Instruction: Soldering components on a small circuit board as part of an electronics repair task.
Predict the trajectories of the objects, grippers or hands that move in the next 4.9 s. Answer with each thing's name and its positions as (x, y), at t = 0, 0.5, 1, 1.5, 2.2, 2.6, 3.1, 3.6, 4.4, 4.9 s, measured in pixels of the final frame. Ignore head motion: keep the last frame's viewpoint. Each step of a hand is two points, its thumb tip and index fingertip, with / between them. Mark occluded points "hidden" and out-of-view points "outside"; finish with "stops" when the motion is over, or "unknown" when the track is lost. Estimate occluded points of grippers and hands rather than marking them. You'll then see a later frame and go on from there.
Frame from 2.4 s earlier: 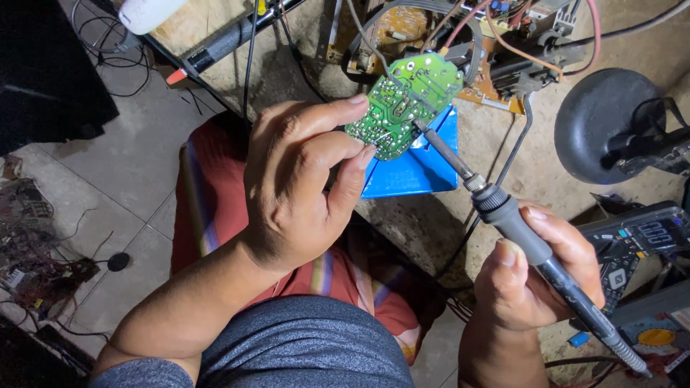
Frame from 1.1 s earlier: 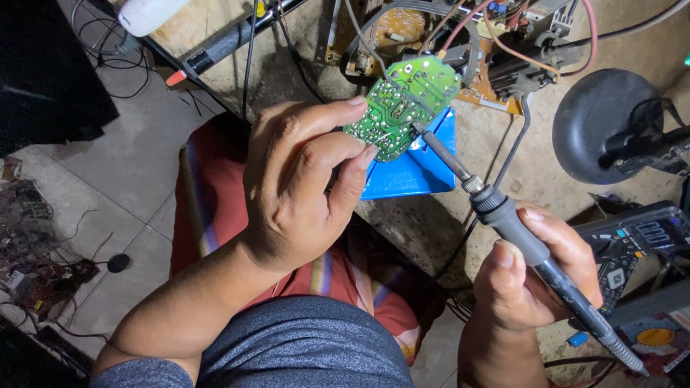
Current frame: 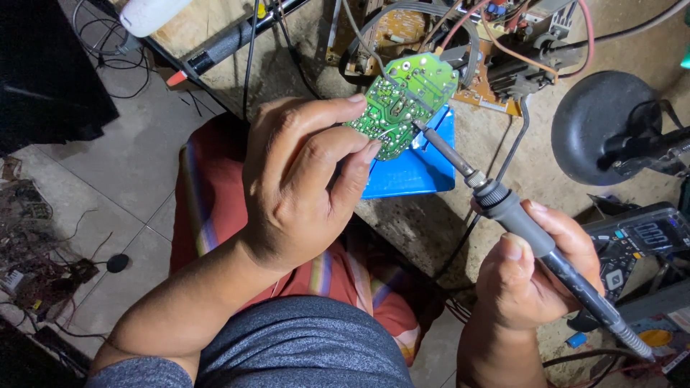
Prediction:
grey soldering iron: (526, 230) (526, 230) (532, 236) (527, 235) (580, 234) (618, 234) (604, 234) (562, 241) (534, 221) (535, 206)
small green circuit board: (403, 103) (405, 104) (408, 105) (409, 107) (409, 103) (407, 114) (408, 122) (415, 125) stops
thin solder wire: (386, 133) (387, 132) (391, 130) (395, 129) (389, 133) (366, 152) (370, 162) (384, 139) (390, 135) (392, 133)
left hand: (365, 148)/(364, 141) (367, 145)/(368, 143) (371, 143)/(367, 141) (375, 142)/(375, 140) (373, 145)/(366, 142) (355, 168)/(343, 167) (357, 179)/(346, 177) (371, 153)/(362, 149) (378, 151)/(369, 148) (380, 145)/(374, 149)
right hand: (519, 243)/(539, 214) (519, 245)/(538, 214) (527, 252)/(550, 221) (517, 246)/(541, 219) (580, 264)/(605, 234) (617, 258)/(638, 221) (603, 256)/(624, 220) (574, 263)/(583, 226) (537, 240)/(549, 208) (547, 224)/(546, 194)

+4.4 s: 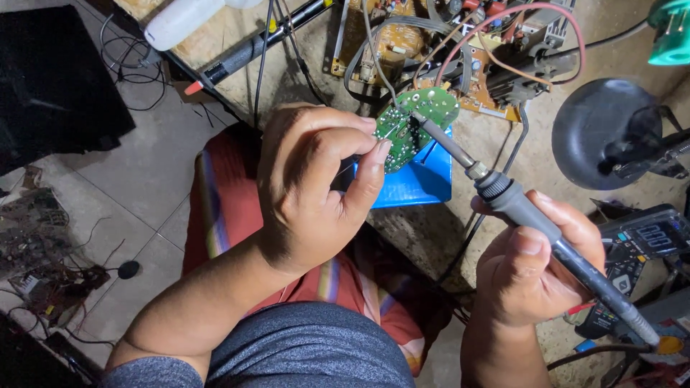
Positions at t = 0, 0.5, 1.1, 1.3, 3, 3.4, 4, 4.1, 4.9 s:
grey soldering iron: (530, 219) (531, 205) (530, 201) (530, 197) outside outside hidden hidden hidden
small green circuit board: (414, 125) (413, 123) (414, 121) (413, 120) (398, 112) (402, 120) (411, 140) stops
thin solder wire: (388, 133) (390, 130) (391, 128) (382, 128) (356, 254) (363, 266) (382, 296) (362, 306) hidden
right hand: (533, 236)/(545, 206) (543, 221)/(543, 193) (541, 221)/(543, 193) (544, 217)/(544, 191) outside outside outside outside (554, 307)/(566, 305)

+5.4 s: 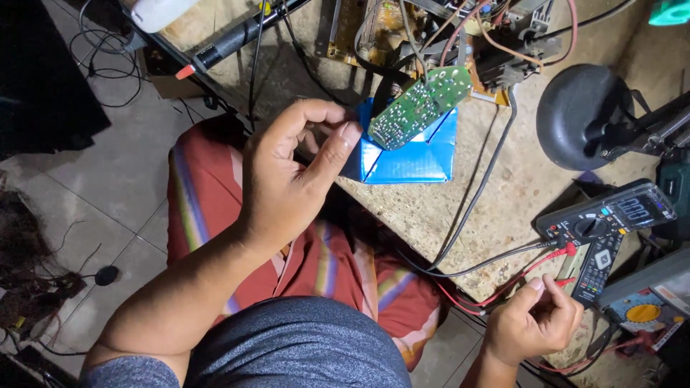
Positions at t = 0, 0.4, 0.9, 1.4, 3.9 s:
small green circuit board: (419, 107) (418, 103) (412, 88) (413, 91) (468, 204)
left hand: (351, 129)/(346, 124) (359, 131)/(354, 139) (351, 114)/(354, 128) (354, 116)/(357, 135) outside
right hand: (542, 283)/(548, 278) (541, 284)/(547, 277) (539, 282)/(546, 277) (539, 281)/(545, 277) outside

